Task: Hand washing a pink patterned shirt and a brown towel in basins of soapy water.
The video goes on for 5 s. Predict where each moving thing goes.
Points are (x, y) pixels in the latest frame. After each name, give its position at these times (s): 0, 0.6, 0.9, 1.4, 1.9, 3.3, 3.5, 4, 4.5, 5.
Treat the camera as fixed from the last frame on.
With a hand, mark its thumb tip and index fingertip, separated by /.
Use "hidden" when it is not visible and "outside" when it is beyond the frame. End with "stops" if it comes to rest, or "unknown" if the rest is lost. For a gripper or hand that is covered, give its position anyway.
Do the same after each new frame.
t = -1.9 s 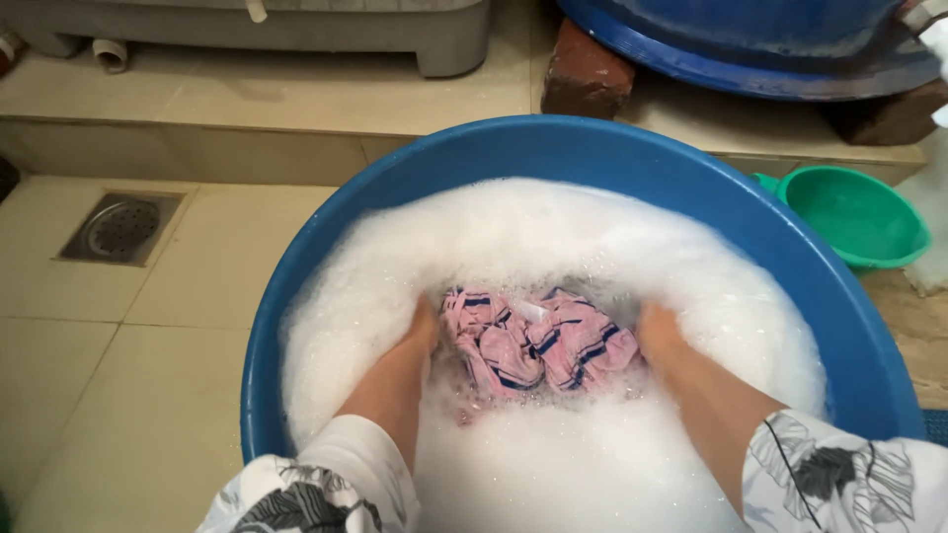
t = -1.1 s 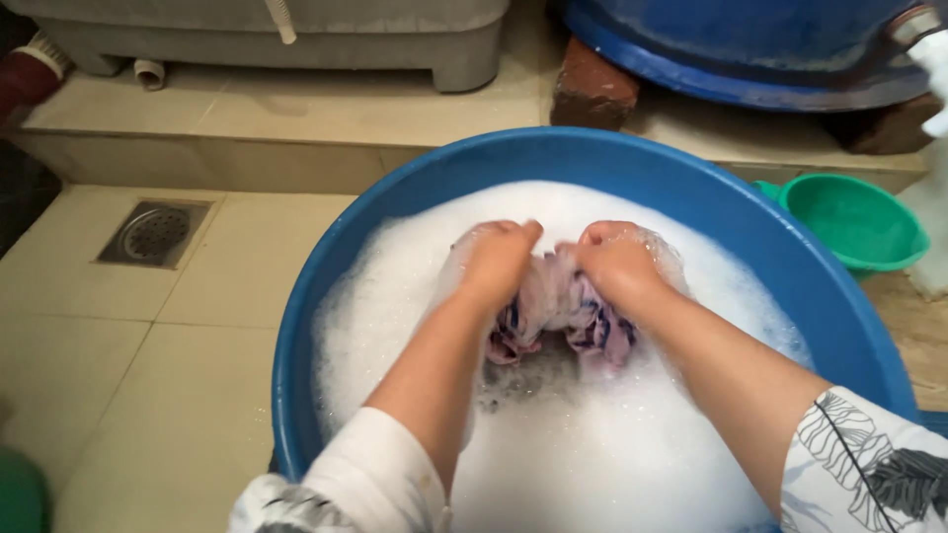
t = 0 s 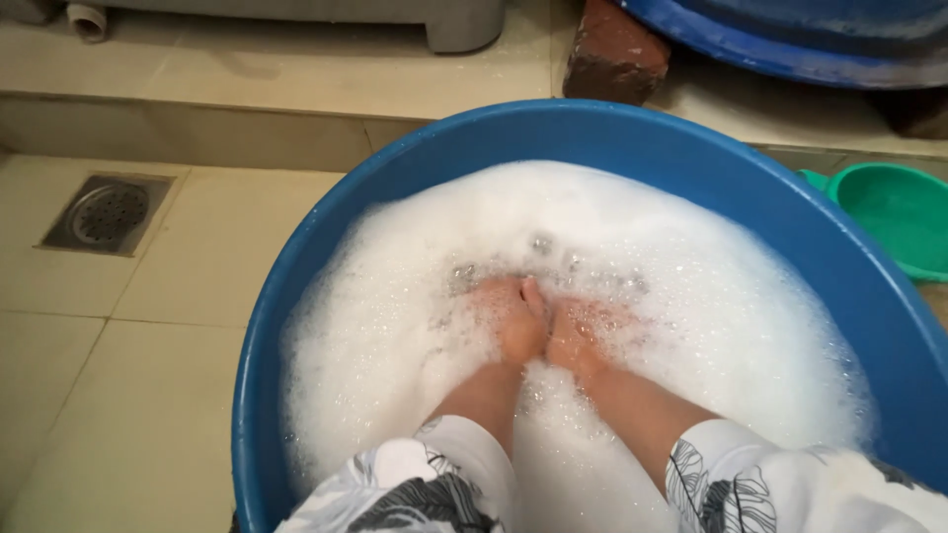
pink shirt with navy stripes: (533, 321) (534, 343) (572, 330) (545, 344) (523, 309) (548, 334) (542, 322) (525, 322) (518, 314) (522, 345)
left hand: (532, 286)/(514, 280) (474, 282)/(507, 307) (560, 238)/(583, 272) (531, 274)/(507, 290) (530, 303)/(505, 293) (477, 247)/(518, 278) (490, 210)/(501, 253) (493, 316)/(468, 301) (492, 302)/(470, 296) (452, 271)/(441, 267)
right hand: (534, 303)/(550, 294) (624, 278)/(624, 293) (602, 256)/(573, 279) (556, 285)/(555, 262) (562, 320)/(571, 312) (639, 237)/(551, 276) (613, 186)/(566, 227) (512, 322)/(547, 280) (516, 340)/(527, 292) (533, 266)/(539, 263)

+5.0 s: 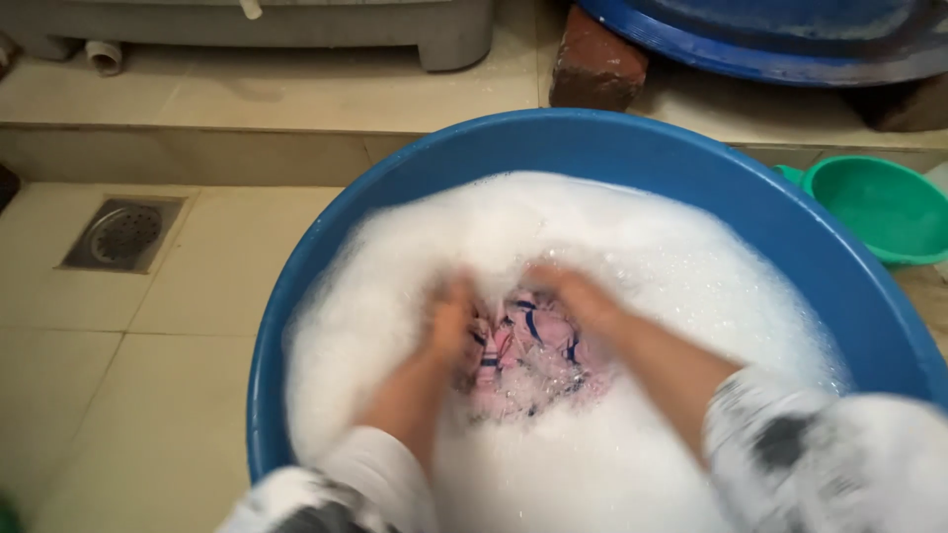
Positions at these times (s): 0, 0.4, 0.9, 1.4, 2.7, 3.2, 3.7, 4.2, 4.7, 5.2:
pink shirt with navy stripes: (527, 348) (539, 354) (534, 300) (538, 344) (521, 338) (583, 287) (544, 381) (535, 381) (528, 382) (526, 350)
left hand: (457, 278)/(447, 275) (465, 310)/(485, 326) (439, 243)/(466, 247) (516, 307)/(488, 279) (464, 279)/(502, 298) (568, 224)/(551, 223) (536, 298)/(519, 309) (541, 295)/(516, 300) (524, 291)/(508, 299) (473, 325)/(495, 329)
right hand: (534, 269)/(541, 267) (594, 295)/(580, 317) (564, 216)/(537, 250) (540, 323)/(546, 293) (597, 263)/(582, 288) (602, 219)/(592, 225) (555, 311)/(560, 302) (542, 341)/(555, 297) (536, 320)/(551, 287) (593, 276)/(586, 289)

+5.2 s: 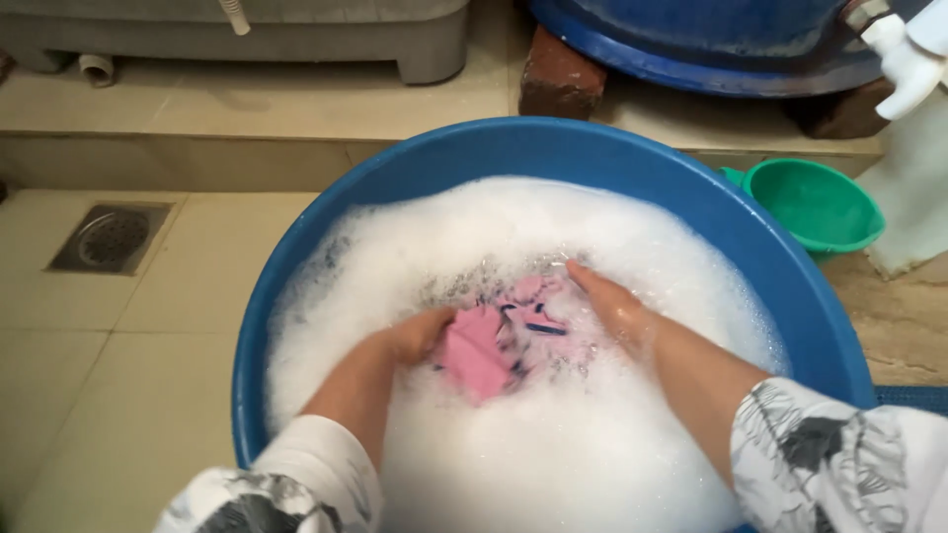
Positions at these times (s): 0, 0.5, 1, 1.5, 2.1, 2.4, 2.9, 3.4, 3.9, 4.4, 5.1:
pink shirt with navy stripes: (507, 338) (513, 281) (517, 365) (527, 351) (538, 336) (508, 336) (523, 338) (517, 363) (526, 375) (516, 326) (527, 262)
left hand: (456, 316)/(477, 320) (438, 226)/(478, 230) (491, 285)/(471, 266) (469, 276)/(474, 287) (480, 289)/(460, 287) (435, 292)/(442, 306) (528, 209)/(523, 246) (496, 294)/(466, 268) (494, 302)/(468, 295) (451, 283)/(463, 289) (428, 222)/(471, 225)
right hand: (567, 261)/(563, 278) (521, 204)/(515, 214) (515, 312)/(523, 288) (518, 320)/(534, 300) (568, 274)/(559, 289) (524, 271)/(501, 295) (528, 235)/(540, 232) (523, 319)/(537, 280) (510, 302)/(527, 281) (576, 244)/(564, 262) (634, 189)/(549, 210)

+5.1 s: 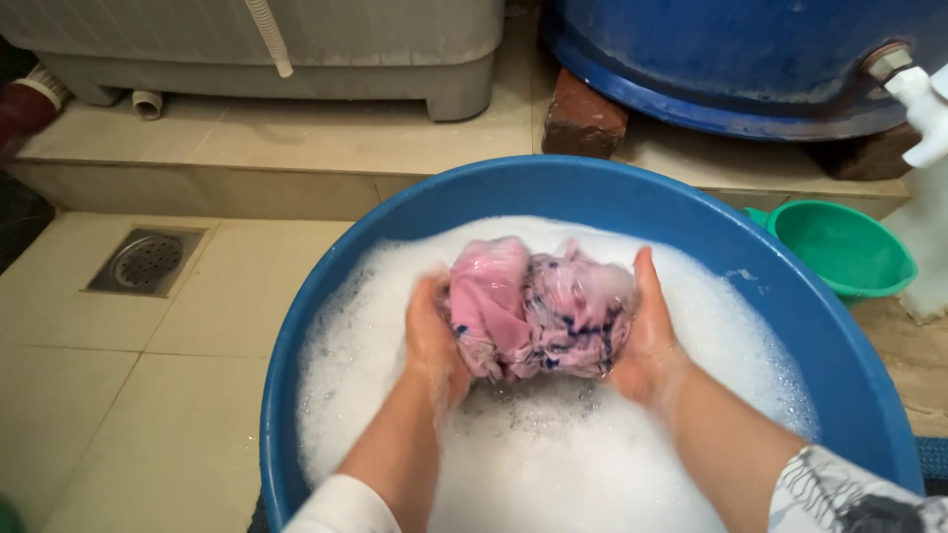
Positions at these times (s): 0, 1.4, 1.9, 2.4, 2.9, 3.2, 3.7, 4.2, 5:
pink shirt with navy stripes: (536, 311) hidden (524, 386) (532, 315) (536, 398) (548, 361) (622, 358) (515, 375) (513, 330)
left hand: (440, 270)/(482, 273) (494, 334)/(473, 334) (470, 343)/(486, 359) (464, 243)/(490, 261) (500, 337)/(472, 320) (506, 384)/(496, 333) (514, 346)/(482, 346) (436, 306)/(430, 310) (492, 239)/(508, 270)
right hand: (641, 245)/(558, 261) (517, 346)/(537, 345) (584, 340)/(574, 360) (549, 243)/(530, 267) (533, 352)/(531, 329) (534, 389)/(531, 338) (520, 378)/(528, 346) (572, 302)/(557, 330) (519, 264)/(503, 275)

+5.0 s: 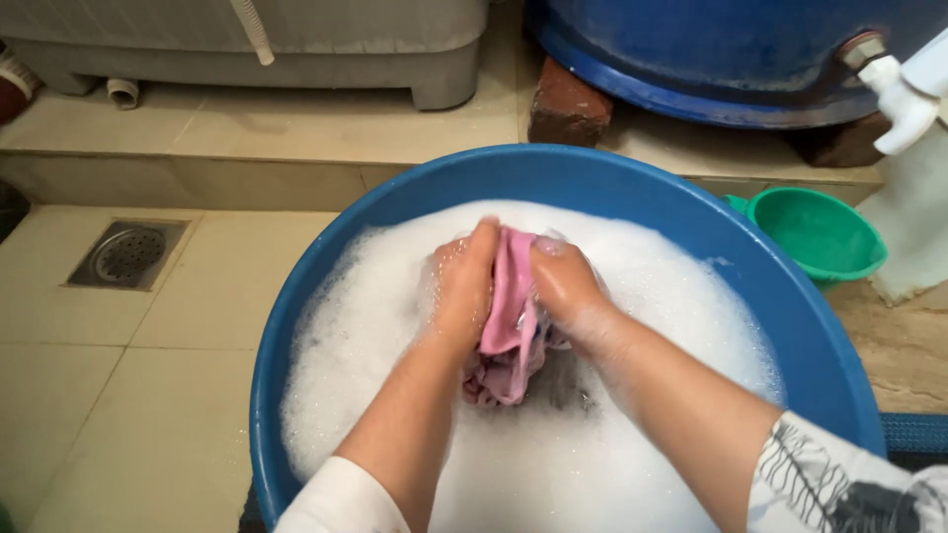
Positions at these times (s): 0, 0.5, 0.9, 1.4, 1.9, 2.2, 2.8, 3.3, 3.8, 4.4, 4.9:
pink shirt with navy stripes: (511, 314) (530, 409) (518, 379) (505, 348) (519, 344) (508, 322) (526, 390) (521, 316) (519, 356) (543, 365) (522, 305)
left hand: (490, 221)/(505, 254) (509, 312)/(486, 320) (503, 304)/(500, 325) (439, 272)/(429, 275) (437, 292)/(462, 315) (445, 250)/(480, 256) (490, 295)/(470, 297) (501, 298)/(489, 312) (497, 298)/(459, 290) (503, 292)/(518, 295) (497, 245)/(478, 254)
right hand: (517, 247)/(499, 258) (524, 339)/(529, 301) (515, 350)/(510, 336) (540, 286)/(531, 301) (572, 278)/(536, 309) (526, 238)/(503, 254) (511, 312)/(527, 280) (524, 330)/(531, 310) (535, 311)/(545, 320) (523, 292)/(509, 317) (519, 233)/(533, 239)

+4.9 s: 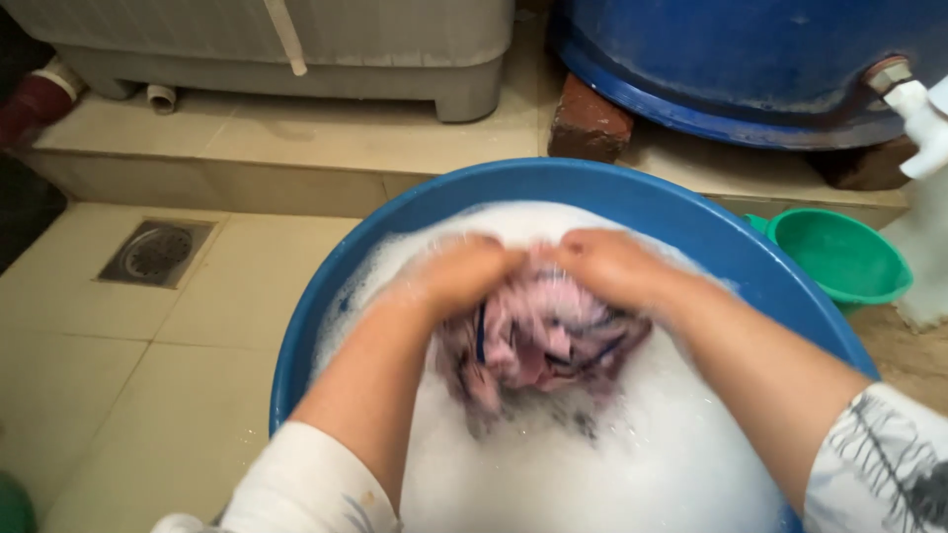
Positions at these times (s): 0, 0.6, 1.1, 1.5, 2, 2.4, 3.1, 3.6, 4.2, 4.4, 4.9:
pink shirt with navy stripes: (541, 326) (526, 352) (524, 402) (530, 343) (624, 32) (556, 86) outside outside outside outside (274, 18)
left hand: (519, 266)/(499, 273) (510, 354)/(498, 342) (520, 390)/(497, 361) (535, 315)/(526, 276) (624, 116)/outside (628, 53)/outside outside/(682, 1) outside outside outside unknown
right hand: (541, 255)/(554, 260) (531, 327)/(529, 321) (549, 391)/(535, 350) (558, 360)/(554, 328) outside outside outside outside outside unknown

